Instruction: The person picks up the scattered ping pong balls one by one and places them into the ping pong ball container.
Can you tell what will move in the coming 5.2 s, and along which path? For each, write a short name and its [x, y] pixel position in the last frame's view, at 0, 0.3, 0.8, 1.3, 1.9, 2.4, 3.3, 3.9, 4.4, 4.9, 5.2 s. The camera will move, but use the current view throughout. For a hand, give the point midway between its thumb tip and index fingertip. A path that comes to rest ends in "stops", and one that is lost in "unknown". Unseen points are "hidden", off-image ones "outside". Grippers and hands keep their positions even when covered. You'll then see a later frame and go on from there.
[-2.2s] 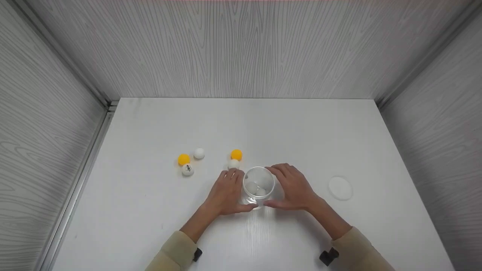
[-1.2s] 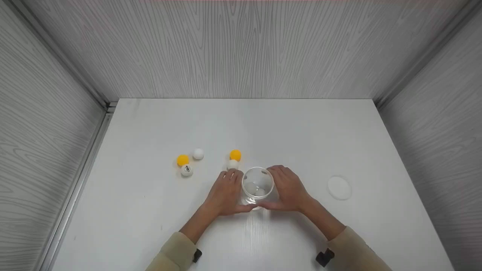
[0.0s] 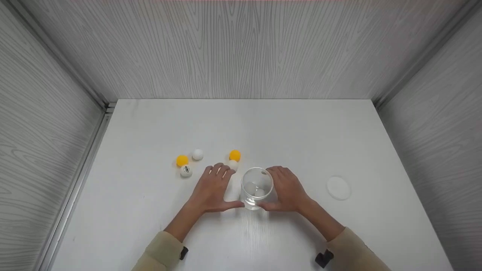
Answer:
left hand: [236, 183] [228, 181] [218, 177] [221, 171] [227, 169] [229, 166] [231, 163] [230, 163] [227, 164] [224, 166] [223, 165]

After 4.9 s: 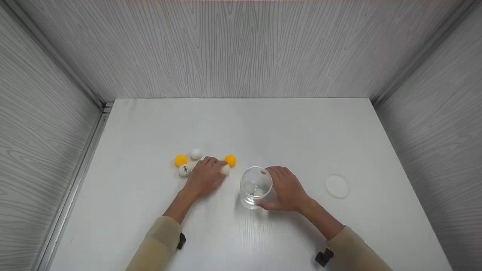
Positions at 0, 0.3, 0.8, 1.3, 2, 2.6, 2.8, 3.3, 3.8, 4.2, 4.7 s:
plain white ping pong ball: [224, 169] [224, 170] [223, 170] [222, 170] [224, 170] [226, 170] [227, 169] [230, 169] [238, 170] [245, 173] [252, 177]
left hand: [222, 165] [222, 165] [221, 165] [220, 165] [222, 166] [223, 166] [224, 166] [229, 166] [236, 167] [243, 170] [251, 174]

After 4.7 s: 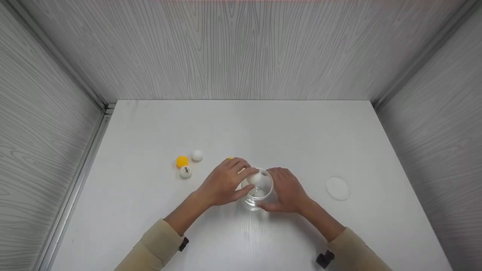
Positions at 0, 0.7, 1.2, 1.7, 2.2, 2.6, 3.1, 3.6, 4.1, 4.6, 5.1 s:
plain white ping pong ball: [254, 178] [256, 178] [252, 201] stops
left hand: [252, 175] [254, 174] [253, 174] [247, 169] [237, 159] [233, 155] [230, 156] [232, 161] [231, 160] stops

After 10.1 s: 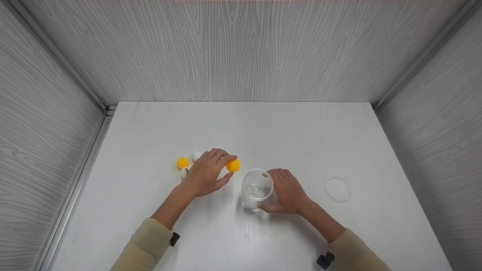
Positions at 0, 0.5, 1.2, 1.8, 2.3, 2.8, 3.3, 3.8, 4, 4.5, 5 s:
orange ping pong ball: [233, 165] [237, 167] [247, 171] [253, 177] [256, 179] [258, 180] [258, 182] [257, 187] stops
left hand: [231, 162] [234, 163] [244, 168] [251, 174] [254, 177] [255, 176] [255, 176] [255, 177] [254, 177] [250, 175] [244, 174]

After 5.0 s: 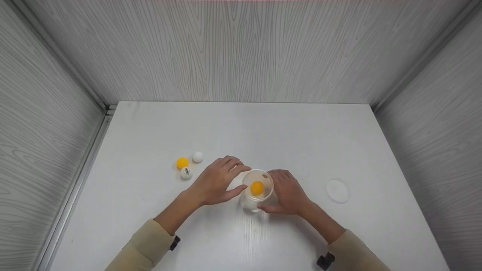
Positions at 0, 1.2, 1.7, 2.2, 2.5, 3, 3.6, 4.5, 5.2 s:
left hand: [245, 174] [216, 168] [205, 168] [197, 168] [194, 169] [189, 171] [186, 172] [188, 173] [189, 175]

